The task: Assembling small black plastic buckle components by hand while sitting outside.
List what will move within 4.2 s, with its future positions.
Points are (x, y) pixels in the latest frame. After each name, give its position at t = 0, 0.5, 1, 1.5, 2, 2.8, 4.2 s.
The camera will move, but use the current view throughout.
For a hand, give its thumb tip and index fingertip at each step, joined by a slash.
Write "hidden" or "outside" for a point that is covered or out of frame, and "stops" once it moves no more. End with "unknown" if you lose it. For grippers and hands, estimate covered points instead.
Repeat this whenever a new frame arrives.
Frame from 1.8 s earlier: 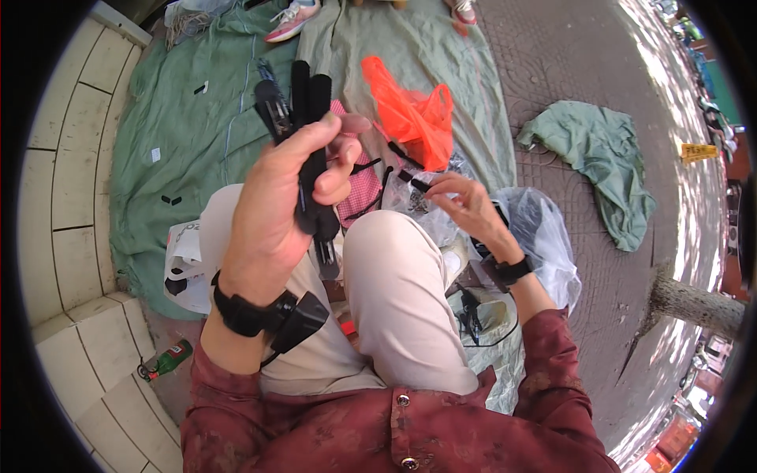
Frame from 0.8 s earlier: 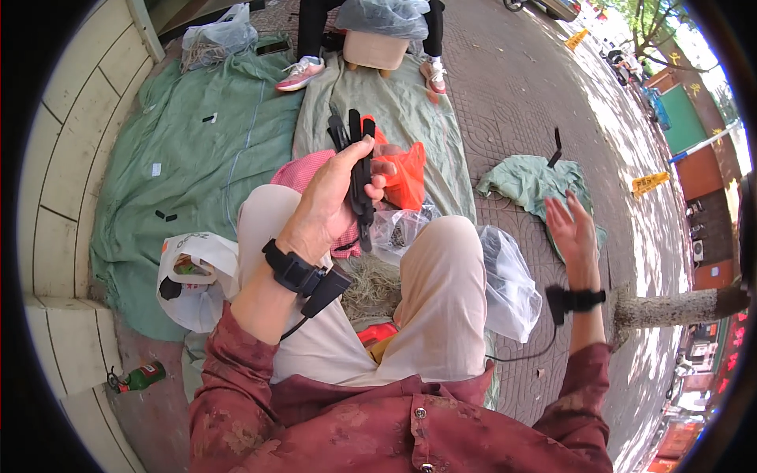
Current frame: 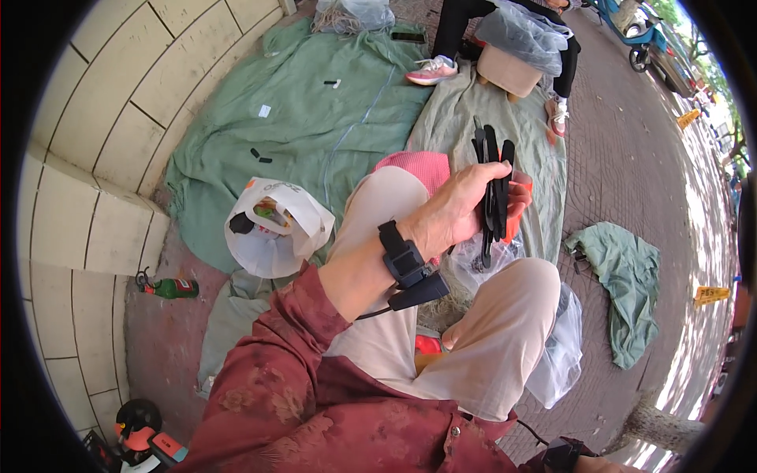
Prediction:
bunch of black straps: (493, 189) (477, 186) (461, 181) (487, 187) (485, 188) (478, 188) (472, 174)
small clear plastic bag of buckle parts: (483, 260) (483, 260) (483, 260) (483, 260) (479, 257) (482, 249) (495, 235)
left hand: (502, 164)/(522, 183) (492, 155)/(504, 171) (472, 154)/(481, 174) (493, 165)/(500, 185) (501, 165)/(502, 184) (500, 159)/(503, 177) (486, 150)/(493, 170)
right hand: outside (625, 428)/(620, 434) (471, 267)/(467, 258) (452, 276)/(453, 257) (476, 258)/(474, 254) (496, 259)/(492, 263) (524, 222)/(526, 213)

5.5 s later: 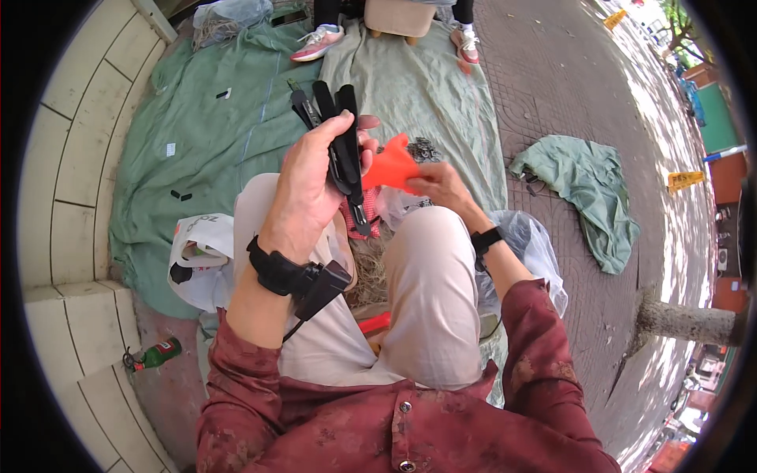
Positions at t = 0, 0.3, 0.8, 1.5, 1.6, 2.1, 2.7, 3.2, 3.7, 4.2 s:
bunch of black straps: (341, 154) (338, 145) (342, 148) (348, 152) (354, 155) (343, 152) (349, 129) (384, 133) (344, 110) (298, 90)
orange plastic bag: (393, 168) (423, 117) (441, 134) (465, 136) (465, 136) (454, 137) (485, 105) (489, 154) (458, 151) (408, 140)
small clear plastic bag of buckle parts: (405, 206) (405, 206) (405, 206) (415, 212) (418, 215) (414, 224) stops
left hand: (340, 113)/(362, 125) (342, 107)/(362, 116) (352, 108)/(373, 121) (360, 116)/(374, 129) (363, 118)/(376, 132) (352, 118)/(367, 133) (363, 103)/(375, 115) (412, 159)/(384, 133) (399, 124)/(383, 119) (341, 77)/(327, 75)
right hand: (413, 182)/(409, 179) (472, 108)/(462, 104) (427, 207)/(422, 191) (427, 246)/(422, 238) (429, 251)/(424, 246) (444, 179)/(454, 179) (454, 160)/(454, 149) (390, 278)/(372, 252) (449, 193)/(458, 151) (465, 160)/(457, 156)

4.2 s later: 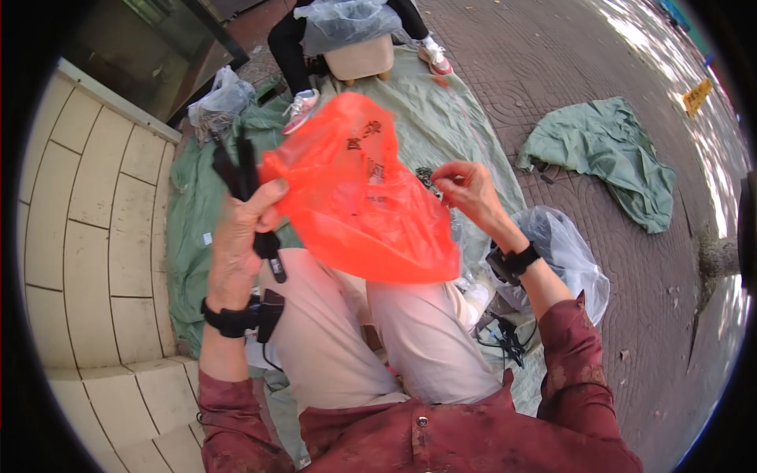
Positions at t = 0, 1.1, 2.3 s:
bunch of black straps: (251, 201) (283, 224) (302, 243)
orange plastic bag: (364, 199) (342, 196) (337, 180)
handful of small black buckles: (426, 180) (409, 200) (335, 217)
left hand: (276, 179)/(269, 179) (302, 222)/(296, 224) (310, 226)/(312, 228)
right hand: (443, 187)/(437, 185) (399, 211)/(401, 191) (379, 200)/(377, 190)

